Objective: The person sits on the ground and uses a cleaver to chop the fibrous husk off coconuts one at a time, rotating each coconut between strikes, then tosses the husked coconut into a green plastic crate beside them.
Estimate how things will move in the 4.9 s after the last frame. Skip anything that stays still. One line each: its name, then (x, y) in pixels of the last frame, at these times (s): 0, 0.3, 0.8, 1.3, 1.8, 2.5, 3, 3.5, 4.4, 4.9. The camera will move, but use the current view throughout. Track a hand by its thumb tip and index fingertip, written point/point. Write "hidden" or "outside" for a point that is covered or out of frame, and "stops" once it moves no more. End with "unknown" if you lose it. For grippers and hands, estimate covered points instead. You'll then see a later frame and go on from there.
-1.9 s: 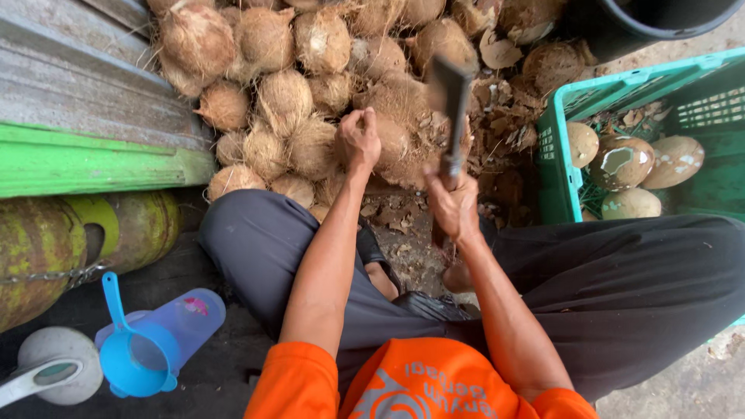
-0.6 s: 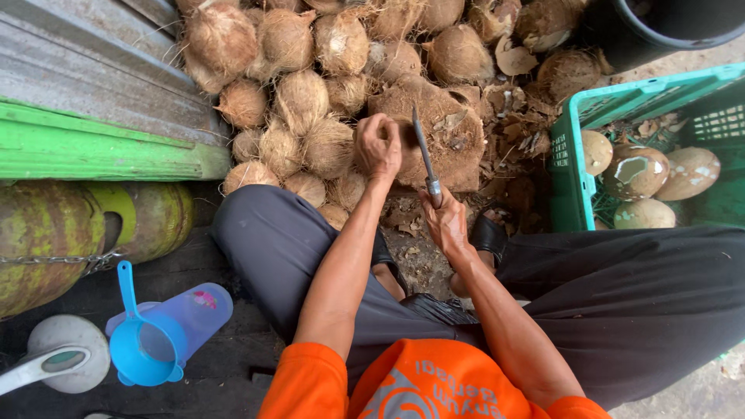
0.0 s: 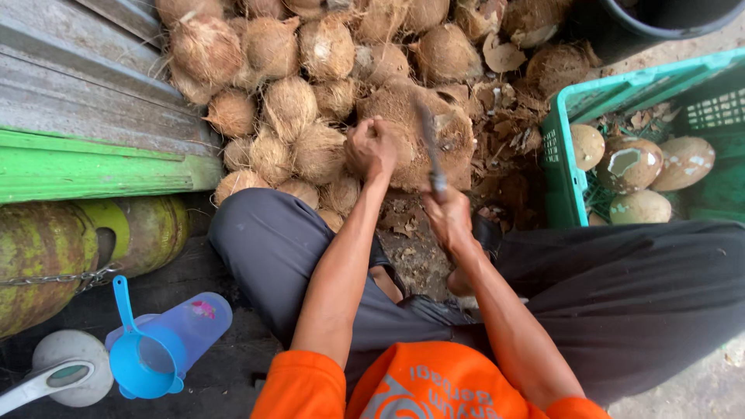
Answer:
steel cleaver with wooden handle: (436, 175) (428, 172) (435, 168) (442, 159) (430, 178) (431, 180) (443, 167) (446, 166) (428, 167) (428, 168)
left hand: (378, 116)/(377, 130) (371, 119)/(372, 128) (371, 116)/(373, 127) (369, 121)/(370, 131) (366, 123)/(369, 127) (390, 134)/(345, 116) (384, 109)/(368, 112) (375, 105)/(378, 116) (373, 106)/(378, 121) (373, 108)/(375, 121)
right hand: (427, 190)/(427, 200) (415, 188)/(434, 207) (420, 186)/(427, 203) (424, 183)/(430, 200) (415, 196)/(430, 210) (435, 200)/(433, 200) (433, 189)/(443, 190) (431, 179)/(435, 194) (413, 188)/(427, 204) (415, 178)/(422, 191)

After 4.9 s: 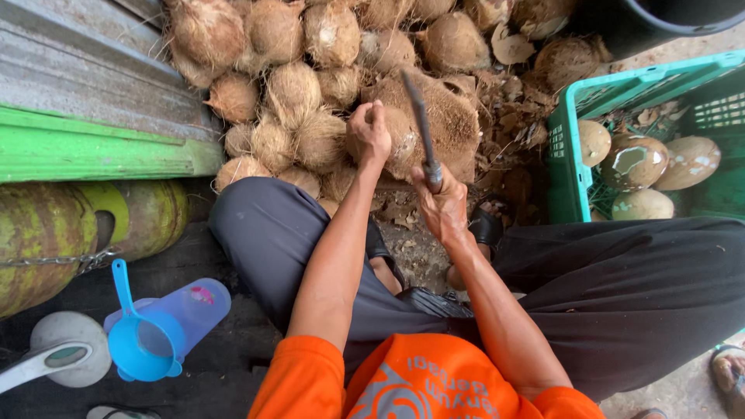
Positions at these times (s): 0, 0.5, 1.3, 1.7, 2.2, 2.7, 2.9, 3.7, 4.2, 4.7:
steel cleaver with wooden handle: (431, 162) (430, 161) (430, 166) (437, 169) (434, 166) (440, 160) (463, 145) (470, 148) (425, 166) (422, 160)
left hand: (376, 99)/(379, 112) (378, 99)/(381, 115) (380, 102)/(380, 112) (384, 100)/(384, 107) (414, 119)/(375, 103) (390, 90)/(381, 104) (384, 93)/(380, 110) (375, 97)/(374, 115) stops
right hand: (417, 172)/(423, 185) (419, 175)/(427, 187) (426, 177)/(428, 183) (420, 178)/(430, 190) (416, 179)/(430, 195) (426, 174)/(435, 188) (441, 167)/(447, 183) (436, 165)/(440, 185) (419, 182)/(422, 196) (416, 173)/(422, 181)

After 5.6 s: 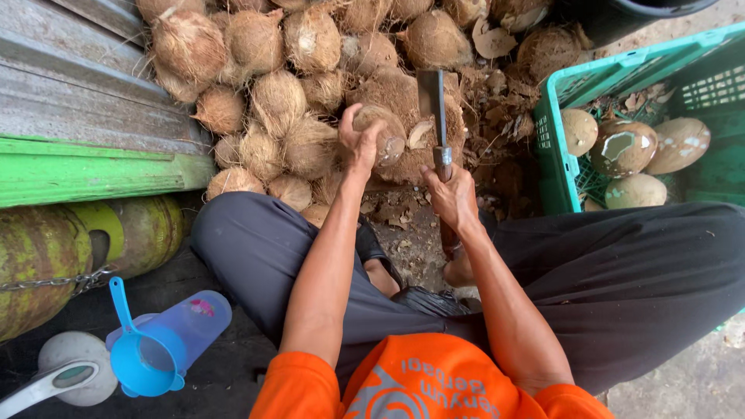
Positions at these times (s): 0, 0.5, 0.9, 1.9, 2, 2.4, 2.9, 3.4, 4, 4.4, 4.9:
steel cleaver with wooden handle: (442, 150) (454, 147) (452, 148) (426, 147) (431, 149) (434, 158) (416, 167) (456, 147) (446, 156) (450, 151) (418, 168)
left hand: (383, 117)/(359, 103) (365, 100)/(363, 108) (363, 104)/(361, 110) (362, 107)/(358, 117) (363, 103)/(360, 114) (364, 106)/(360, 114) (367, 107)/(353, 113) (387, 115)/(369, 107) (364, 107)/(365, 114) stops
right hand: (425, 170)/(435, 187) (425, 165)/(433, 191) (424, 158)/(427, 183) (411, 167)/(419, 180) (411, 165)/(423, 186) (415, 162)/(419, 181) (403, 184)/(413, 204) (443, 167)/(450, 176) (421, 178)/(427, 190) (426, 165)/(430, 183) (411, 189)/(415, 199)

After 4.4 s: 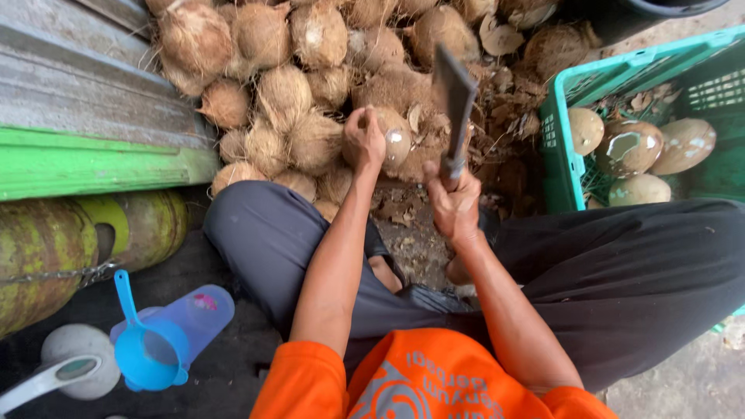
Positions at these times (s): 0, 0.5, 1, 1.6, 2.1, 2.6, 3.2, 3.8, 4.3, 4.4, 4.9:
steel cleaver with wooden handle: (454, 151) (421, 168) (424, 167) (426, 166) (438, 155) (427, 166) (420, 172) (448, 150) (418, 165) (424, 160) (425, 154)
left hand: (370, 108)/(370, 114) (366, 110)/(371, 117) (369, 109)/(372, 118) (381, 108)/(374, 113) (377, 109)/(367, 112) (377, 112)/(369, 114) (369, 111)/(356, 114) (370, 107)/(366, 114) (365, 107)/(362, 105) (365, 108)/(363, 111) (366, 113)/(355, 115)
right hand: (430, 165)/(433, 183) (414, 189)/(418, 199) (416, 177)/(425, 186) (422, 182)/(433, 190) (422, 177)/(426, 185) (417, 188)/(427, 199) (410, 192)/(419, 200) (427, 172)/(433, 192) (406, 184)/(420, 201) (409, 180)/(416, 192) (415, 183)/(424, 190)

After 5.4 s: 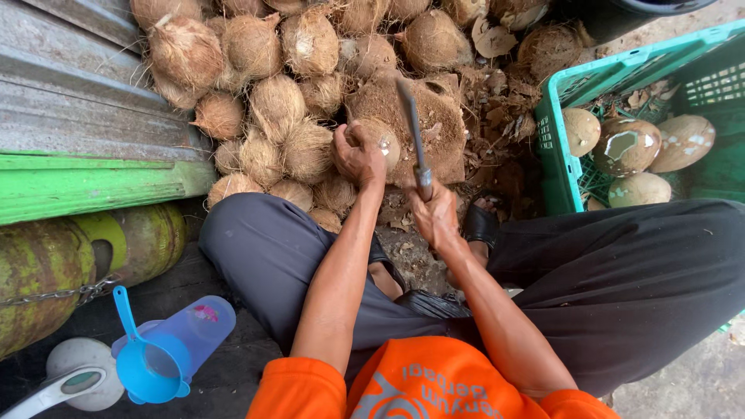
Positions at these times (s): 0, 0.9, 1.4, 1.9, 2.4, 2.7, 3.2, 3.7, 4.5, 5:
steel cleaver with wooden handle: (421, 169) (413, 181) (449, 148) (449, 156) (415, 173) (443, 155) (415, 169) (414, 173) (438, 152) (419, 167)
left hand: (358, 124)/(354, 127) (356, 116)/(349, 118) (362, 113)/(365, 120) (351, 109)/(362, 126) (355, 108)/(361, 121) (355, 108)/(362, 122) (356, 112)/(357, 122) (365, 108)/(358, 118) (363, 112)/(367, 119) (365, 110)/(370, 119)
right hand: (410, 186)/(414, 196) (399, 197)/(411, 213) (428, 171)/(438, 191) (421, 173)/(424, 196) (404, 190)/(417, 207) (419, 171)/(426, 193) (403, 194)/(414, 210) (401, 186)/(414, 203) (417, 171)/(426, 187) (415, 183)/(418, 196)

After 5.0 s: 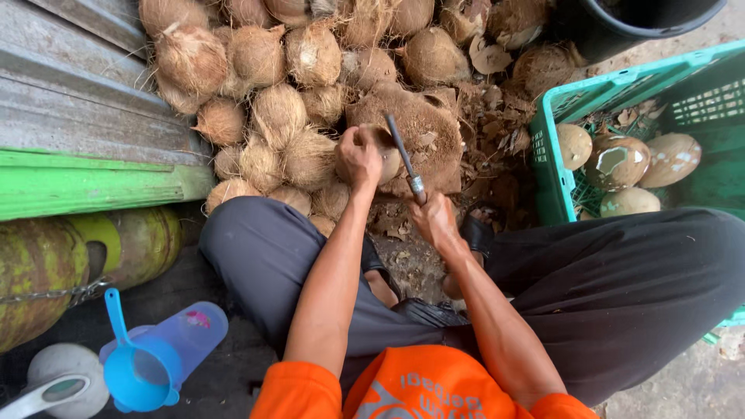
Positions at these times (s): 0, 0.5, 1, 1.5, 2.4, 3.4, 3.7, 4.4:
steel cleaver with wooden handle: (414, 182) (425, 173) (408, 175) (435, 163) (408, 182) (441, 147) (415, 152) (396, 150)
partly shelled brown coconut: (369, 156) (369, 156) (359, 149) (363, 151) (357, 155) (366, 140) (363, 132) (344, 121)
left hand: (363, 124)/(367, 133) (362, 122)/(364, 126) (365, 113)/(350, 123) (365, 118)/(365, 127) (355, 124)/(359, 139) (360, 111)/(364, 115) (357, 101)/(360, 108) (337, 94)/(334, 101)
right hand: (411, 197)/(413, 210) (414, 189)/(415, 190) (399, 196)/(406, 208) (411, 185)/(422, 206) (405, 209)/(405, 219) (423, 169)/(430, 178) (405, 173)/(416, 188) (381, 169)/(396, 186)

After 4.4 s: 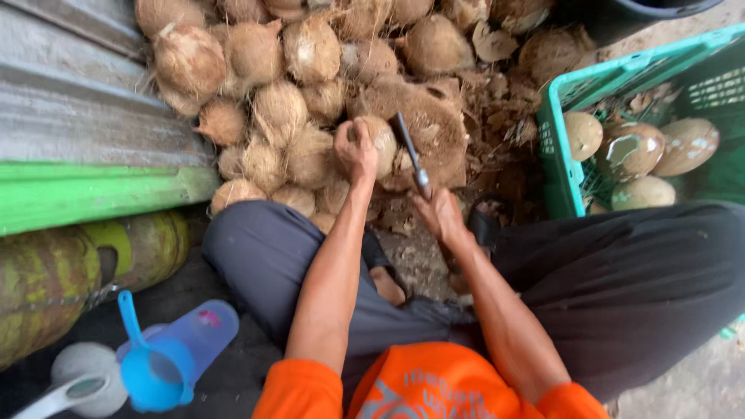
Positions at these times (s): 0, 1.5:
steel cleaver with wooden handle: (420, 176) (401, 129)
partly shelled brown coconut: (365, 147) (339, 119)
left hand: (358, 121)/(355, 126) (326, 88)/(320, 100)
right hand: (405, 196)/(420, 212) (387, 149)/(397, 164)

